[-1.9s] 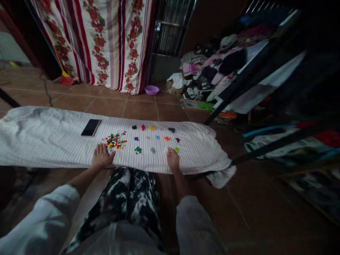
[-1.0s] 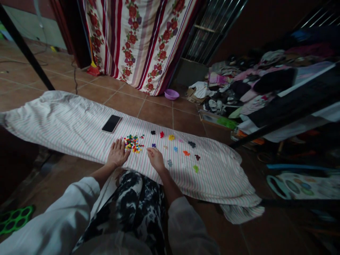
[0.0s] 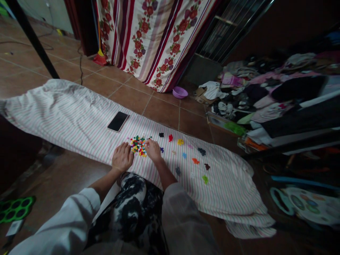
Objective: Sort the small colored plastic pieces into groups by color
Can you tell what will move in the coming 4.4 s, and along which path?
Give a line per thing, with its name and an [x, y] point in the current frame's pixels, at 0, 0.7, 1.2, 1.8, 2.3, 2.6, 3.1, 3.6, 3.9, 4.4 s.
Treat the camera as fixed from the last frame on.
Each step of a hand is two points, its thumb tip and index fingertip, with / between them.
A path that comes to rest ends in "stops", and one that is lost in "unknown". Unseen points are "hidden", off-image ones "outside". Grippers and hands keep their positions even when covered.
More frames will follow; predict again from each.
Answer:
small white plastic piece: [145, 143] [149, 146] [160, 152] [192, 169] hidden hidden hidden hidden hidden hidden
left hand: [132, 152]/[131, 146] [132, 152]/[131, 147] [132, 153]/[131, 147] [133, 153]/[131, 146] [131, 155]/[132, 150] [128, 155]/[129, 151] [127, 153]/[126, 144] [129, 155]/[127, 146] [126, 152]/[126, 145] [126, 145]/[126, 139]
right hand: [148, 146]/[145, 145] [150, 147]/[148, 147] [163, 156]/[159, 153] [193, 172]/[190, 169] [188, 175]/[186, 168] [188, 175]/[185, 169] [190, 176]/[187, 171] [191, 178]/[188, 173] [195, 178]/[190, 173] [197, 178]/[193, 173]

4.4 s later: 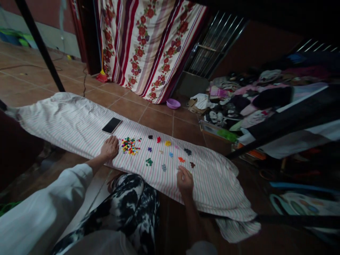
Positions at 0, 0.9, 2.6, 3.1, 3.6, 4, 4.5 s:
small gray plastic piece: hidden [141, 141] [164, 155] [167, 166] [166, 166] hidden hidden
right hand: [180, 172]/[177, 168] [143, 144]/[140, 142] [164, 154]/[166, 155] [168, 170]/[166, 167] [168, 171]/[165, 165] [168, 172]/[164, 164] [160, 157]/[157, 153]

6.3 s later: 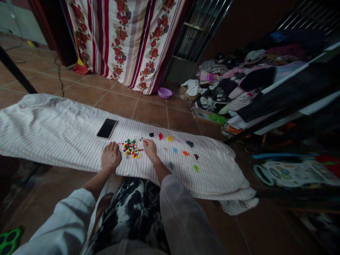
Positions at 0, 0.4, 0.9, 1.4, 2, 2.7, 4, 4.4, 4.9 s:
small red plastic piece: [143, 142] [157, 145] [167, 150] [166, 141] [163, 139] hidden hidden hidden hidden
small dark green plastic piece: [142, 138] [142, 138] [142, 138] [142, 138] [142, 138] [142, 138] [145, 137] [153, 142] [160, 155]
right hand: [145, 143]/[142, 141] [156, 146]/[154, 146] [169, 152]/[166, 150] [166, 144]/[164, 140] [163, 139]/[160, 137] unknown

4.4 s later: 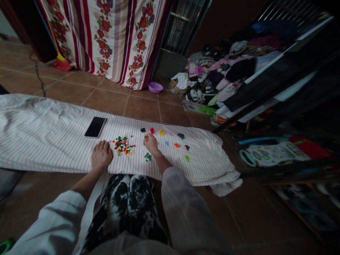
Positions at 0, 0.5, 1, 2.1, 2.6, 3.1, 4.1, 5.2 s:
small dark green plastic piece: [144, 137] [152, 149] [150, 151] hidden hidden hidden hidden hidden
small brown plastic piece: hidden hidden hidden hidden [133, 145] [133, 143] [169, 147] [189, 149]
right hand: [146, 139]/[144, 137] [155, 152]/[151, 150] [152, 156]/[147, 151] [148, 149]/[144, 147] [135, 146]/[132, 145] [134, 145]/[131, 145] [170, 146]/[169, 148] [191, 150]/[188, 149]

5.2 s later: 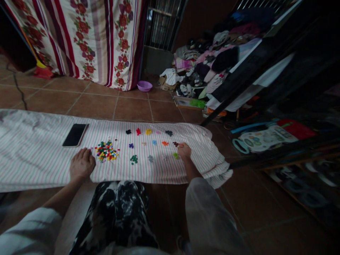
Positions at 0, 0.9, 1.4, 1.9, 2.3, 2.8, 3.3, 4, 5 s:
small red plastic piece: [120, 149] [120, 149] [120, 149] [119, 148] [120, 149] [120, 146] [131, 139] [144, 131] [141, 132]
right hand: [180, 147]/[177, 145] [166, 144]/[163, 142] [134, 147]/[130, 146] [121, 150]/[119, 148] stops

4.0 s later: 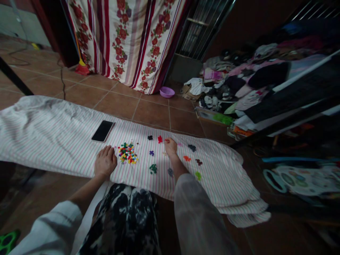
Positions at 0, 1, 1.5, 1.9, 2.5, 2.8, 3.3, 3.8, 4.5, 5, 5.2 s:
small light blue plastic piece: hidden hidden hidden hidden [134, 147] [133, 147] [137, 147] [146, 148] [177, 156] stops
right hand: [167, 142]/[164, 141] [165, 142]/[161, 139] [142, 149]/[137, 148] [135, 150]/[131, 149] [136, 149]/[133, 149] [136, 149]/[133, 149] [137, 149]/[136, 147] [146, 150]/[144, 148] [179, 160]/[175, 156] stops

